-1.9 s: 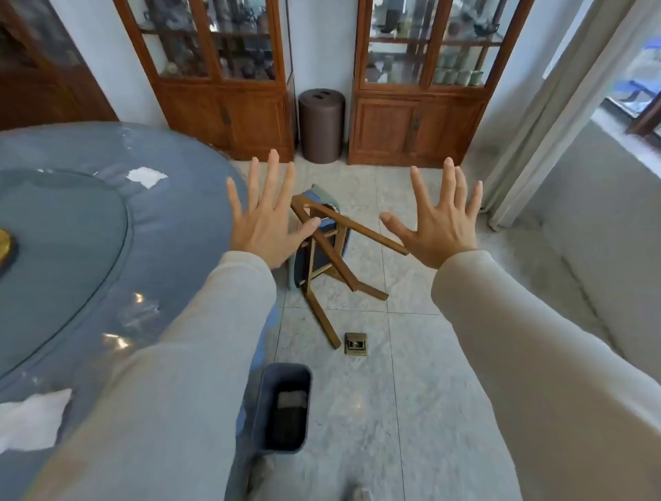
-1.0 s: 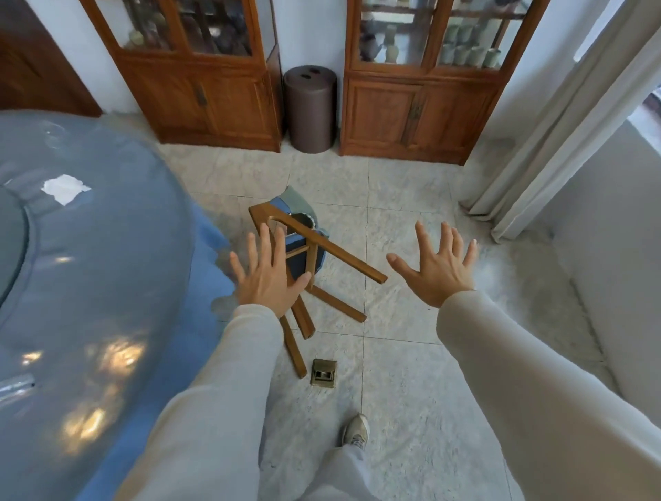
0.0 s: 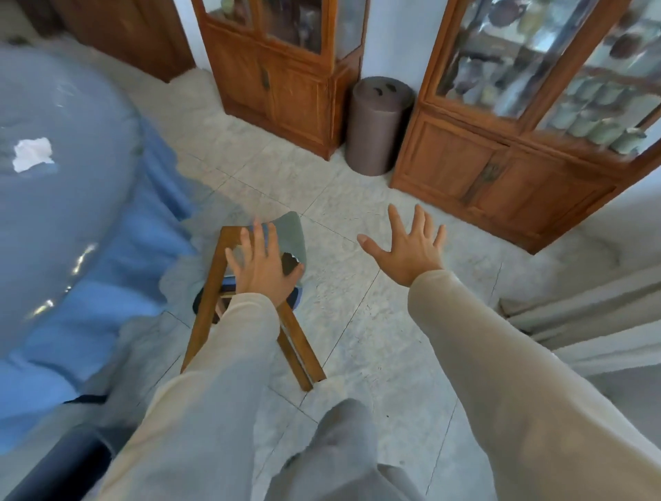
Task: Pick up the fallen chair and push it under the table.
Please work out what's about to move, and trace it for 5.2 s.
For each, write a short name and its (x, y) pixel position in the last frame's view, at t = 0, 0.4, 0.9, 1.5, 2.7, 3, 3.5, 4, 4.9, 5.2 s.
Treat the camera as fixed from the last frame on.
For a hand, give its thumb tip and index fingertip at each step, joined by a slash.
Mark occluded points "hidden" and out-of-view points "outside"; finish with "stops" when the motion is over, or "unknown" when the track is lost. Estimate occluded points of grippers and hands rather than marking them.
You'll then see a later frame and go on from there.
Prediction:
wooden chair with green cover: (263, 284) (263, 284) (263, 284) (263, 284) (265, 278) (268, 240) (271, 175) (259, 183) (248, 215) (247, 219)
left hand: (302, 262)/(268, 226) (299, 222)/(265, 201) (266, 171)/(227, 168) (257, 207)/(238, 228) (251, 210)/(246, 241) (250, 173)/(244, 207) (258, 124)/(249, 145) (226, 156)/(228, 170) (256, 200)/(242, 222) (269, 205)/(248, 226)
right hand: (363, 234)/(393, 206) (362, 182)/(378, 161) (300, 129)/(305, 114) (269, 188)/(258, 179) (300, 223)/(296, 216) (301, 191)/(296, 186) (307, 143)/(306, 129) (289, 163)/(286, 154) (304, 176)/(281, 185) (305, 177)/(289, 181)

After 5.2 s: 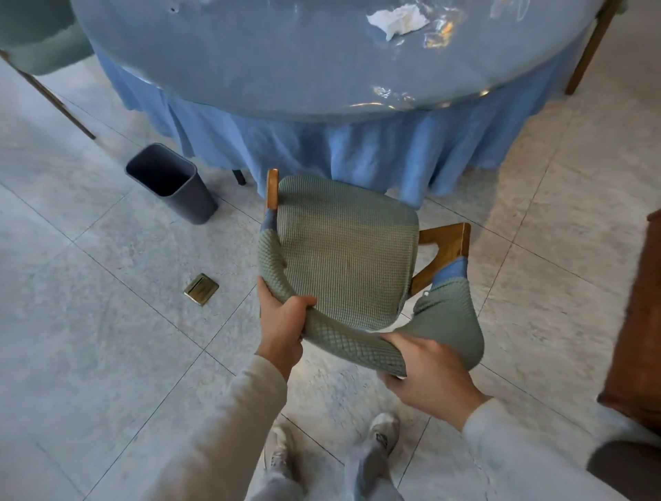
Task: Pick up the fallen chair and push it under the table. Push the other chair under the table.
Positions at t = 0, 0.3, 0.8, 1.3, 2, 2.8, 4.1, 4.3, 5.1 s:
wooden chair with green cover: (351, 269) (324, 263) (298, 267) (300, 267) (309, 230) (323, 187) (332, 189) (330, 184) (312, 157)
left hand: (313, 300)/(278, 270) (272, 305)/(248, 286) (245, 305)/(215, 274) (270, 352)/(257, 331) (272, 274)/(257, 264) (290, 165)/(272, 100) (306, 142)/(291, 86) (304, 140)/(282, 88) (361, 185)/(370, 45)
right hand: (380, 370)/(374, 335) (321, 350)/(327, 340) (268, 349)/(276, 335) (275, 353)/(308, 334) (277, 274)/(304, 264) (298, 171)/(315, 112) (317, 146)/(328, 94) (315, 145)/(337, 91) (453, 224)/(596, 133)

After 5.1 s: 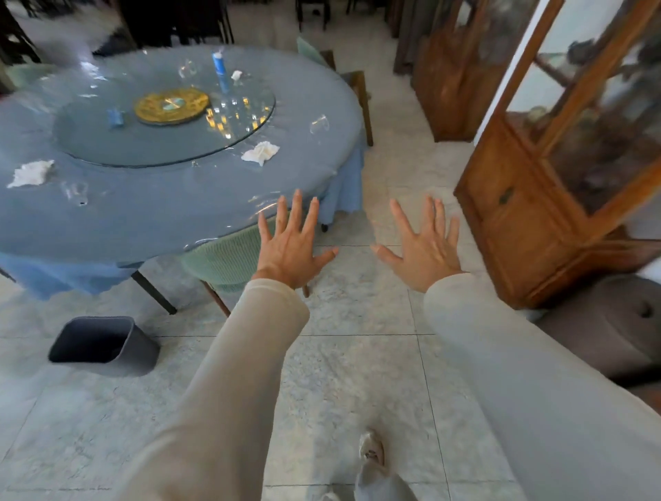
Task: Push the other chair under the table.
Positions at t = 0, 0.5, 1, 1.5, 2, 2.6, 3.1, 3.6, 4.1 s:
left hand: (338, 245)/(313, 197) (404, 226)/(386, 167) (478, 178)/(458, 129) (482, 137)/(466, 101) (475, 84)/(464, 55) (486, 50)/(473, 30) (450, 28)/(438, 12) (420, 11)/outside (385, 10)/outside
right hand: (378, 241)/(398, 197) (481, 215)/(519, 173) (544, 162)/(576, 123) (523, 129)/(545, 102) (507, 68)/(525, 49) (505, 40)/(514, 27) (469, 24)/(477, 14) (432, 3)/outside outside

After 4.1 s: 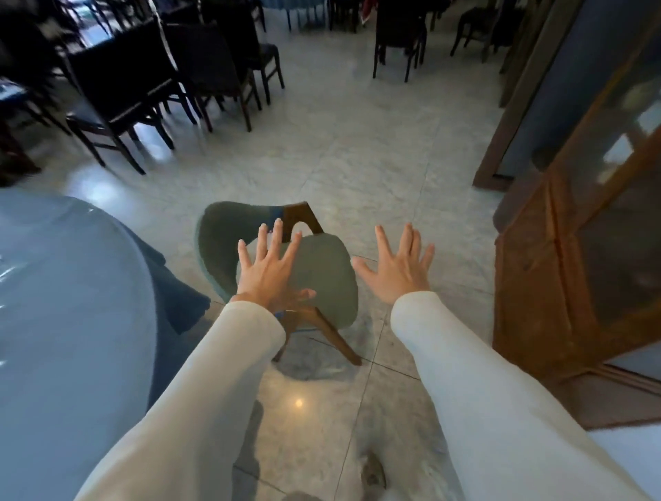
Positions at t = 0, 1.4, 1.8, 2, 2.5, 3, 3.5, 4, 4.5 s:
wooden chair with green cover: (289, 274) (270, 263) (270, 264) (269, 263) (281, 272) (293, 294) (282, 294) stops
left hand: (319, 286)/(297, 227) (202, 266)/(221, 256) (200, 267)/(220, 258) (201, 265)/(219, 257) (240, 289)/(242, 285) (306, 310)/(305, 314) (333, 279)/(326, 285) (297, 319)/(284, 324) (307, 321)/(294, 328)

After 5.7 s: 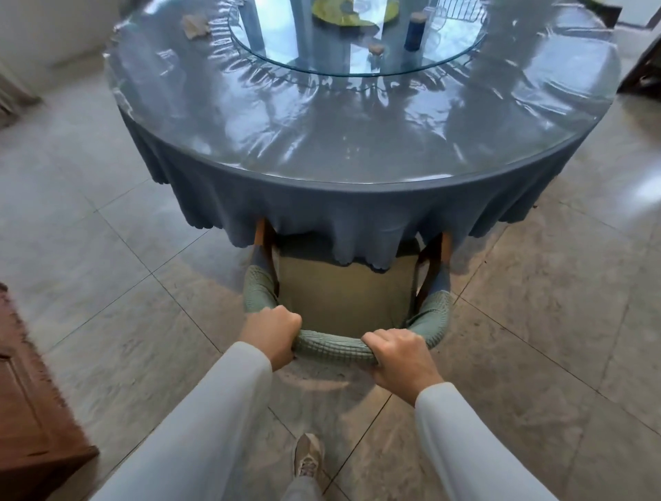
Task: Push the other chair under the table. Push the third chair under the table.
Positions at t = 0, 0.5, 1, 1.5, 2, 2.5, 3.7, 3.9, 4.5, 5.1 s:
wooden chair with green cover: (346, 294) (343, 268) (338, 236) (346, 224) (346, 221) (356, 222) (356, 222) (356, 222) hidden hidden
left hand: (286, 339)/(289, 330) (294, 273)/(297, 266) (299, 222)/(308, 170) (311, 220)/(319, 165) (311, 211)/(313, 158) (419, 247)/(404, 181) outside outside outside outside
right hand: (366, 366)/(371, 354) (360, 291)/(370, 285) (359, 241)/(356, 181) (361, 221)/(357, 167) (358, 219)/(369, 163) (476, 238)/(513, 183) outside outside outside outside

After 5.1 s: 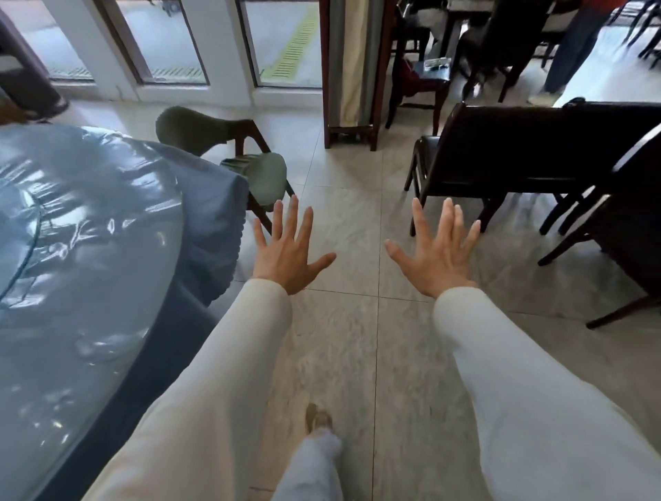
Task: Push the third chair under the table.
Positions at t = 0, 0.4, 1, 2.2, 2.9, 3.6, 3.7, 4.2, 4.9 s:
wooden chair with green cover: (236, 163) (236, 163) (236, 163) (236, 163) (236, 163) (236, 163) (236, 163) (236, 163) (221, 164)
left hand: (335, 251)/(309, 206) (337, 158)/(315, 128) (355, 92)/(338, 72) (291, 28)/(273, 19) (227, 25)/(206, 23) (153, 40)/(133, 41) (152, 46)/(135, 47) (202, 85)/(212, 94) (221, 127)/(226, 134)
right hand: (391, 239)/(421, 201) (370, 145)/(391, 118) (379, 83)/(393, 63) (306, 18)/(308, 4) (233, 8)/outside (153, 28)/(131, 19) (151, 34)/(126, 24) (184, 77)/(171, 75) (177, 110)/(183, 122)

